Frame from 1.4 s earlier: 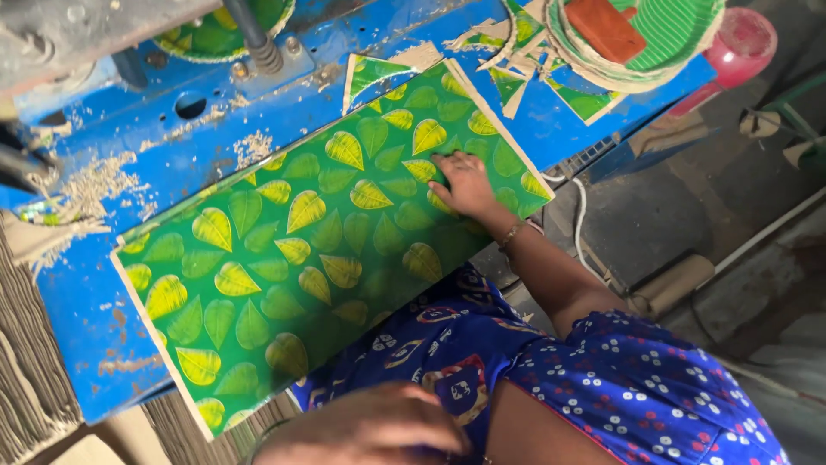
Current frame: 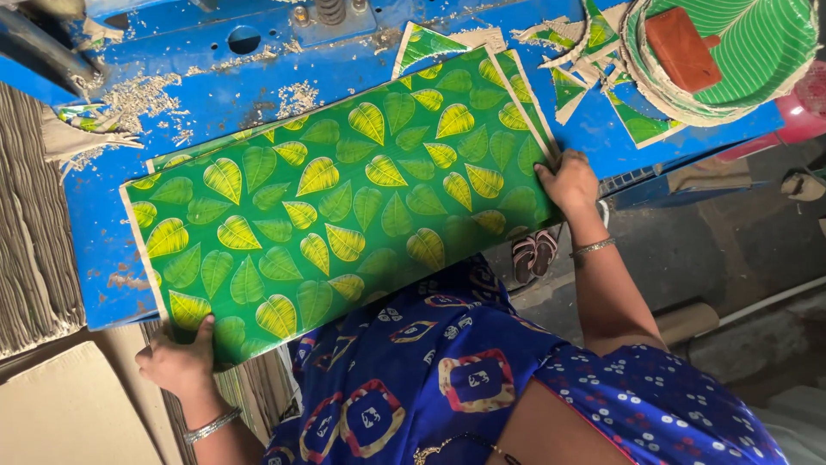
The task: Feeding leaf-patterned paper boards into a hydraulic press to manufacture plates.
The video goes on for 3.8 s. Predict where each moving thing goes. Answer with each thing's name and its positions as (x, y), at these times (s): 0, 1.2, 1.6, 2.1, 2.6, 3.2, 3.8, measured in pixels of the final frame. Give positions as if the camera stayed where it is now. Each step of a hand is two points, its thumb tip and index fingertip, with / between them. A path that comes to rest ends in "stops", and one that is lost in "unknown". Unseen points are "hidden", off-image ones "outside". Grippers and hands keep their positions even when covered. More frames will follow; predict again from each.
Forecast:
green leaf-patterned paper board: (342, 204) (333, 209) (333, 205) (325, 172) (338, 168) stops
left hand: (214, 322)/(168, 328) (178, 335)/(156, 356) (150, 336)/(131, 339) (172, 295)/(135, 286) (191, 274)/(160, 261) (184, 276)/(155, 263) (182, 275)/(153, 262)
right hand: (537, 168)/(562, 168) (532, 161)/(554, 170) (558, 163)/(569, 156) (614, 129)/(573, 107) (600, 148)/(579, 136) (570, 146)/(567, 129) (571, 142)/(568, 123)

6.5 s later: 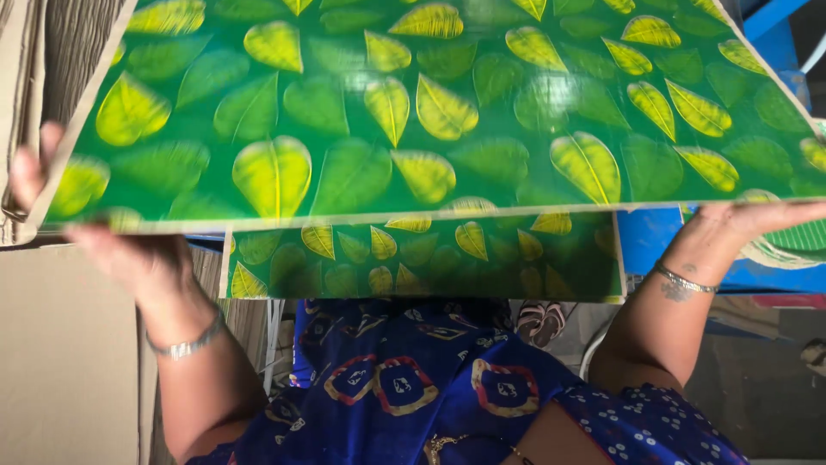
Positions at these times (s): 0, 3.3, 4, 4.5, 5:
green leaf-patterned paper board: (426, 84) outside hidden hidden hidden
green leaf-patterned paper board: (423, 256) (423, 256) (423, 256) (423, 256) (418, 185)
right hand: outside/(811, 125) outside unknown

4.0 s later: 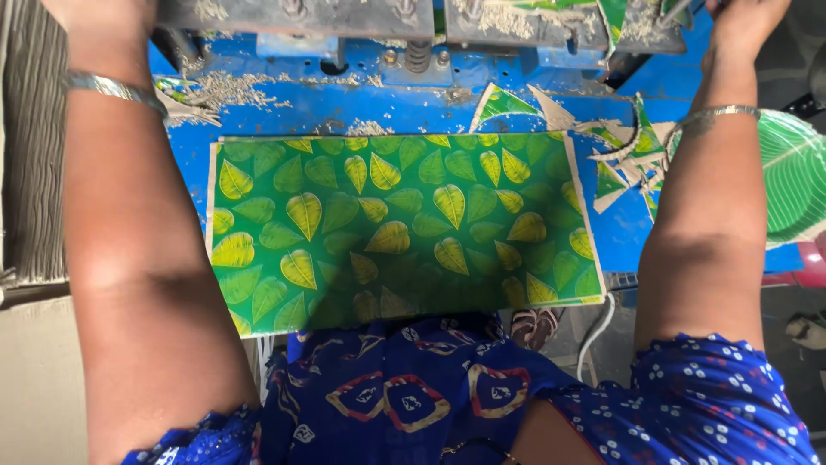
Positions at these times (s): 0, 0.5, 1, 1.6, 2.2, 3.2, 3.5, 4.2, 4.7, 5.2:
green leaf-patterned paper board: (403, 226) (403, 226) (389, 228) (393, 231) (395, 231) (388, 204) (385, 199) (376, 181) (394, 197) (404, 212)

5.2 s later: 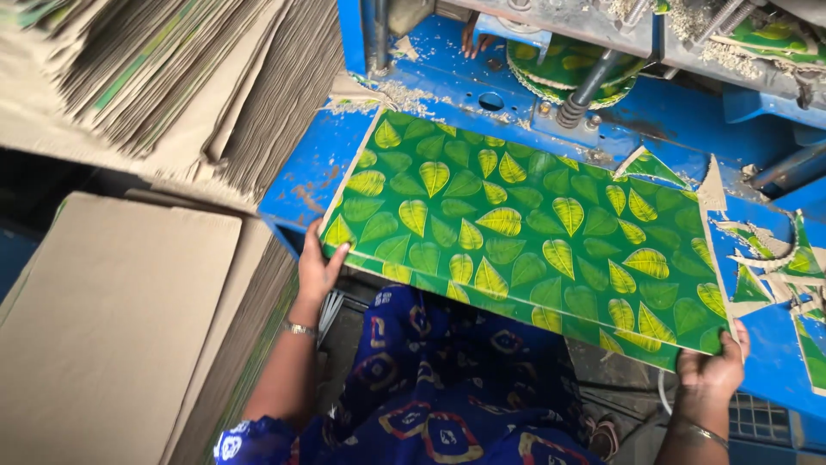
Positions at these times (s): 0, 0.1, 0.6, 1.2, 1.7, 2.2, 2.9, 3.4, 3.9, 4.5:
green leaf-patterned paper board: (532, 226) (531, 225) (537, 229) (541, 255) (550, 253) (536, 252) (549, 188) (544, 179) (555, 157) (568, 166)
left hand: (348, 244)/(322, 218) (347, 243)/(321, 214) (310, 221)/(297, 194) (288, 231)/(285, 203) (284, 234)/(275, 202) (270, 230)/(269, 212) (215, 239)/(218, 185) (200, 240)/(207, 184) (230, 209)/(231, 177) (235, 222)/(230, 177)
right hand: (727, 332)/(738, 316) (727, 329)/(738, 312) (802, 340)/(805, 329) outside outside outside unknown

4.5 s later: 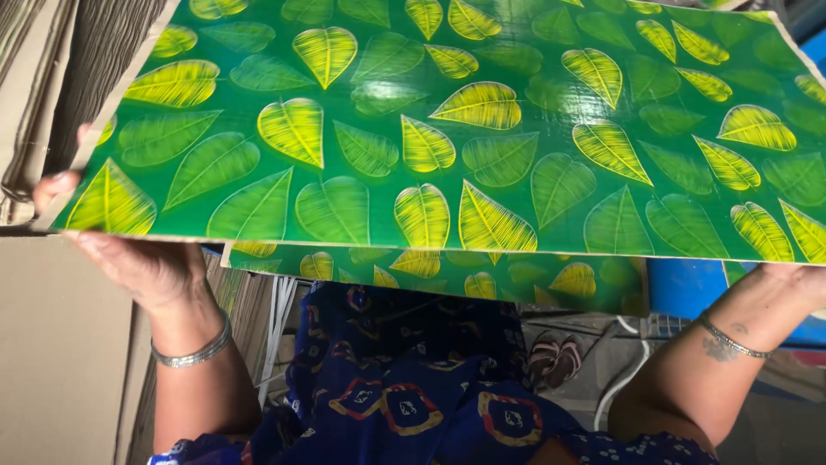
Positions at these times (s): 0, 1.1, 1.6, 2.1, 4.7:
green leaf-patterned paper board: (465, 110) outside outside outside hidden
left hand: (94, 236)/(78, 186) outside outside outside (224, 158)/(188, 150)
right hand: outside outside outside outside (677, 203)/(695, 193)

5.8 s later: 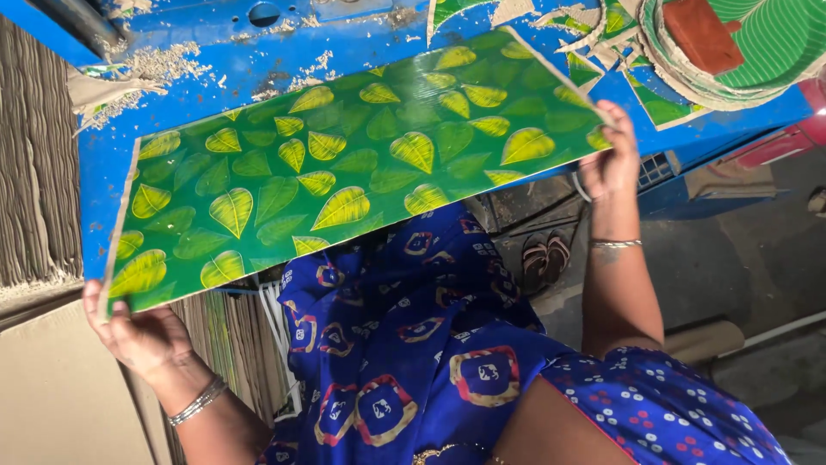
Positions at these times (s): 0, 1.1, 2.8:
green leaf-patterned paper board: (355, 165) (386, 94) (350, 236)
left hand: (122, 301)/(86, 282) (170, 221)/(136, 199) unknown
right hand: (608, 131)/(606, 105) (691, 18)/(663, 20) (693, 49)/(662, 65)

